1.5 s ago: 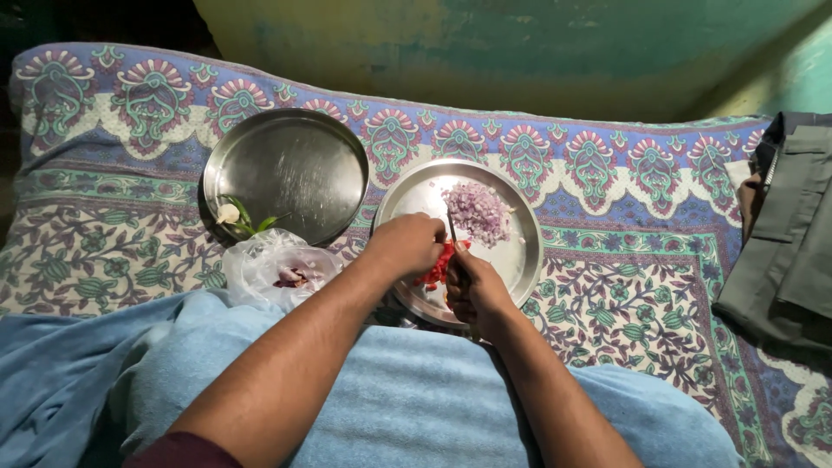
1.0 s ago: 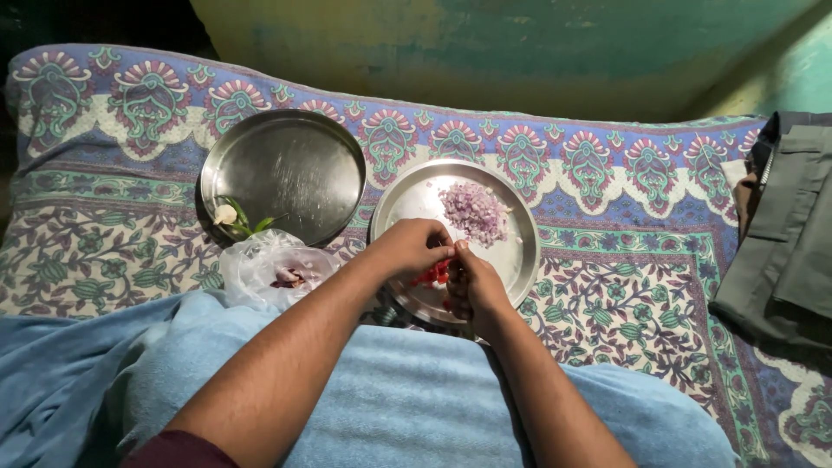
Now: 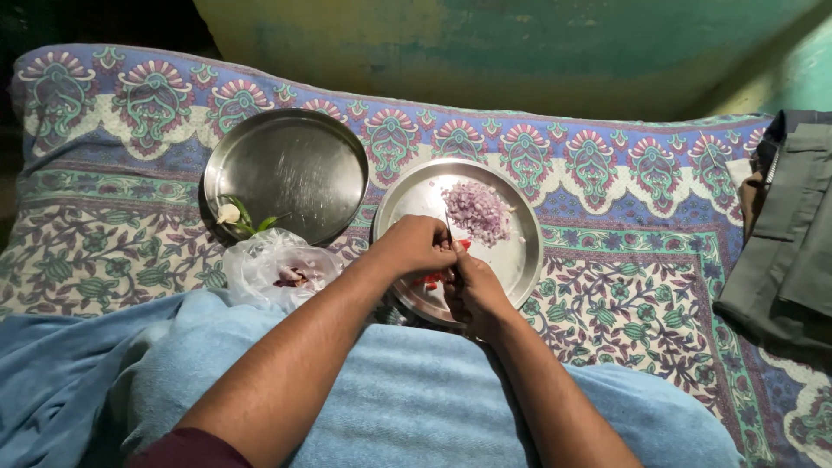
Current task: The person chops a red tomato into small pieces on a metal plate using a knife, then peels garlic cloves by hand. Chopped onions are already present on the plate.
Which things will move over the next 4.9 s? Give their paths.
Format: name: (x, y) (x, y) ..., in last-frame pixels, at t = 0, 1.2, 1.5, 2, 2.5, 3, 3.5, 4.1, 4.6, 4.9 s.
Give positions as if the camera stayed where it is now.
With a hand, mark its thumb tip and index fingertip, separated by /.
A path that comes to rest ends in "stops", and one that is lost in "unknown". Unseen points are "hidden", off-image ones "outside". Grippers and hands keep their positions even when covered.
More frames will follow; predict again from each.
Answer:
small knife with yellow-green handle: (451, 243) (455, 251) (456, 251) (459, 234) (450, 238) (476, 233) (495, 254) (468, 276) (489, 291) (487, 282)
red tomato piece: hidden hidden hidden (458, 299) (458, 299) (458, 299) (458, 299) (436, 273) (455, 263) (455, 256)
left hand: (453, 253)/(440, 255) (453, 256)/(447, 250) (456, 257)/(449, 253) (435, 250)/(440, 239) (417, 238)/(415, 232) (422, 238)/(421, 231) (430, 256)/(444, 246) (431, 272)/(441, 263) (456, 266)/(461, 251) (452, 261)/(459, 241)
right hand: (457, 237)/(453, 277) (458, 241)/(457, 276) (460, 239)/(460, 276) (458, 240)/(455, 261) (449, 250)/(465, 258) (466, 256)/(473, 251) (480, 277)/(489, 273) (464, 293)/(479, 285) (473, 268)/(481, 258) (467, 258)/(481, 255)

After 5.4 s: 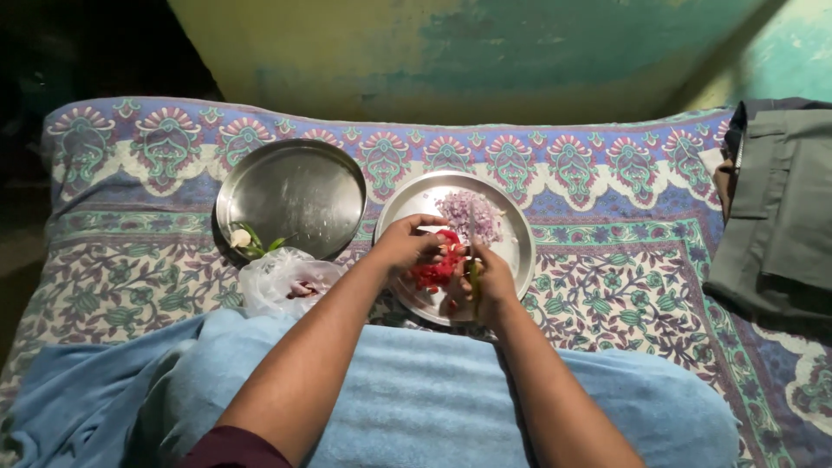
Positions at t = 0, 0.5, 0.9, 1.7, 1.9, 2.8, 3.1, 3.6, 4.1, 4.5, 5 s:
small knife with yellow-green handle: (473, 257) (461, 264) (460, 258) (460, 252) (457, 251) (455, 251) (453, 250) (451, 245) (446, 245) (449, 249) (451, 264)
left hand: (440, 240)/(441, 223) (446, 245)/(444, 236) (446, 249)/(443, 238) (438, 250)/(438, 239) (436, 243)/(435, 234) (444, 249)/(440, 240) (443, 248)/(439, 238) (444, 249)/(440, 240) (439, 253)/(441, 242) (438, 256)/(437, 247) (434, 254)/(436, 248)
right hand: (477, 240)/(462, 254) (461, 235)/(454, 258) (460, 237)/(456, 262) (467, 236)/(456, 270) (464, 237)/(448, 270) (457, 235)/(453, 267) (457, 234)/(456, 267) (456, 232)/(459, 272) (453, 239)/(454, 279) (459, 238)/(446, 279) (451, 239)/(445, 276)

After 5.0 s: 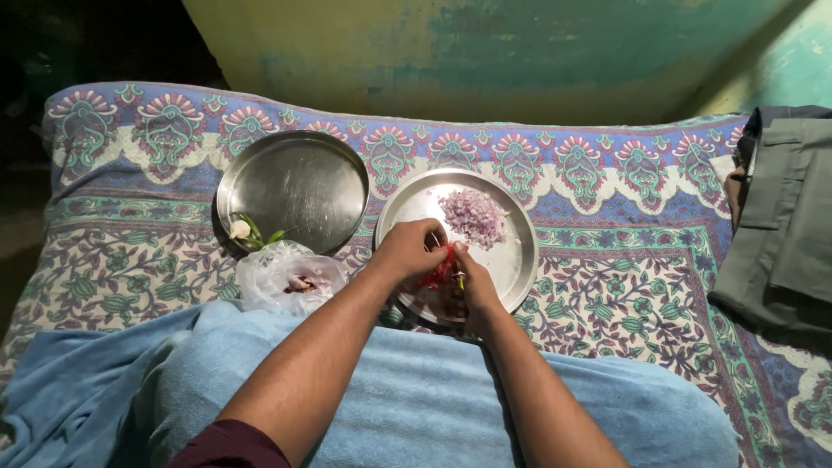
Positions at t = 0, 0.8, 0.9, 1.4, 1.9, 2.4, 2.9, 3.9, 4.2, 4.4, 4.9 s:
small knife with yellow-green handle: (458, 264) (446, 243) (447, 242) (468, 245) (454, 263) (452, 244) (457, 247) (451, 234) (446, 235) (444, 235) (455, 246)
red tomato piece: (447, 251) (448, 251) (448, 251) (450, 249) (444, 247) (444, 252) (447, 254) (446, 248) (443, 250) (442, 248) (432, 234)
left hand: (441, 253)/(443, 247) (446, 261)/(440, 253) (448, 262)/(440, 253) (449, 265)/(443, 260) (445, 241)/(444, 243) (444, 244)/(442, 245) (443, 247)/(442, 244) (442, 243)/(441, 247) (441, 243)/(439, 248) (439, 242)/(438, 244) (430, 226)/(430, 224)
right hand: (459, 239)/(451, 276) (443, 251)/(445, 280) (444, 249)/(443, 277) (480, 244)/(469, 275) (455, 237)/(449, 264) (457, 239)/(465, 273) (459, 240)/(466, 268) (446, 254)/(445, 254) (440, 250)/(443, 264) (436, 244)/(440, 266) (460, 234)/(458, 267)

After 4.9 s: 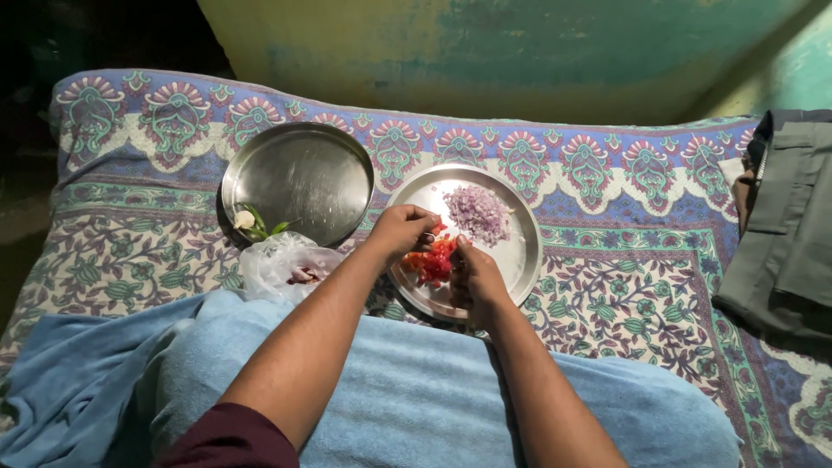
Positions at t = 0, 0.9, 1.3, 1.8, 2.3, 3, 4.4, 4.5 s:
red tomato piece: (435, 231) (441, 226) (453, 237) (454, 239) (454, 244) stops
left hand: (434, 223)/(433, 221) (435, 229)/(434, 221) (444, 245)/(443, 233) (445, 247)/(443, 236) (447, 253)/(446, 244) (447, 246)/(451, 238) stops
right hand: (464, 232)/(461, 264) (457, 244)/(455, 255) (456, 236)/(451, 259) (458, 237)/(460, 270) (454, 231)/(457, 271) (465, 231)/(460, 272) (448, 258)/(463, 265) (446, 256)/(463, 265)

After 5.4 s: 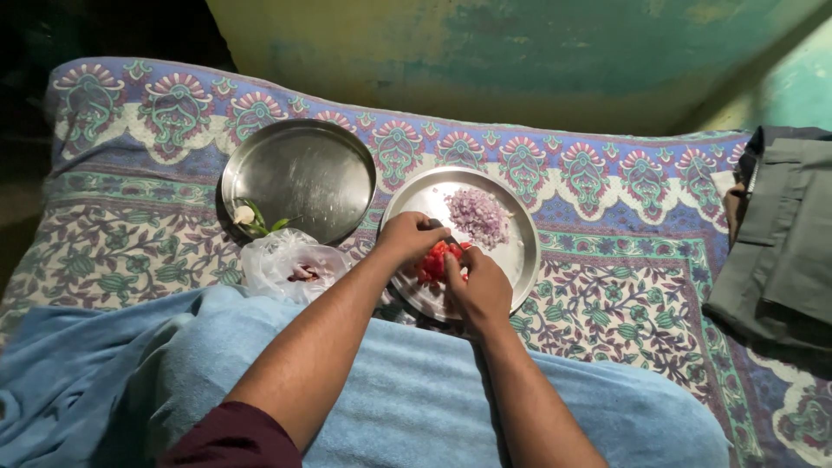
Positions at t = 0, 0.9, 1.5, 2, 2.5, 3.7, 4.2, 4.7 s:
small knife with yellow-green handle: (452, 243) (489, 243) (480, 257) (475, 276) (488, 255) (499, 239) (472, 242) (510, 247)
left hand: (448, 235)/(437, 234) (444, 236)/(443, 233) (437, 247)/(445, 239) (449, 261)/(453, 234) (450, 263)/(456, 234) outside unknown
right hand: (448, 258)/(461, 269) (503, 270)/(500, 249) (494, 280)/(492, 261) (489, 286)/(491, 266) (500, 283)/(498, 262) (504, 271)/(506, 250) (477, 271)/(479, 248) (515, 275)/(514, 255)

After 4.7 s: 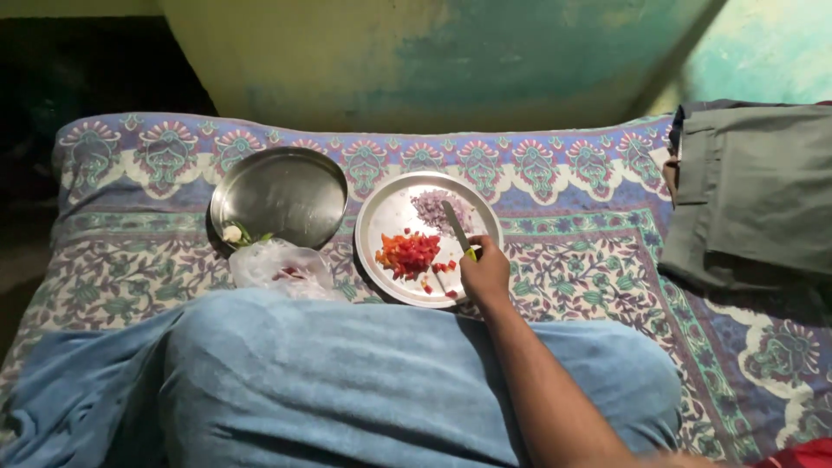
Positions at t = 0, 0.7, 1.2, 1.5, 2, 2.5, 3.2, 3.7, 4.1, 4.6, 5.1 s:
small knife with yellow-green handle: (462, 237) (456, 238) (451, 251) (440, 251) (435, 246) (470, 244) (480, 230) (465, 272) (482, 278) (465, 263) (468, 263)
left hand: outside (368, 237)/(369, 231) (374, 236)/(376, 233) (375, 235)/(377, 234) (373, 235)/(377, 231) (376, 237)/(378, 233) (377, 240)/(377, 234) (376, 239)/(377, 235) (375, 241)/(375, 237) (373, 240)/(374, 240) (367, 242)/(368, 240)
right hand: (469, 260)/(467, 244) (464, 256)/(458, 245) (460, 265)/(462, 259) (453, 270)/(454, 262) (445, 266)/(444, 254) (494, 253)/(486, 245) (486, 239)/(478, 237) (479, 292)/(478, 284) (501, 264)/(496, 267) (486, 259)/(481, 256) (483, 265)/(480, 264)

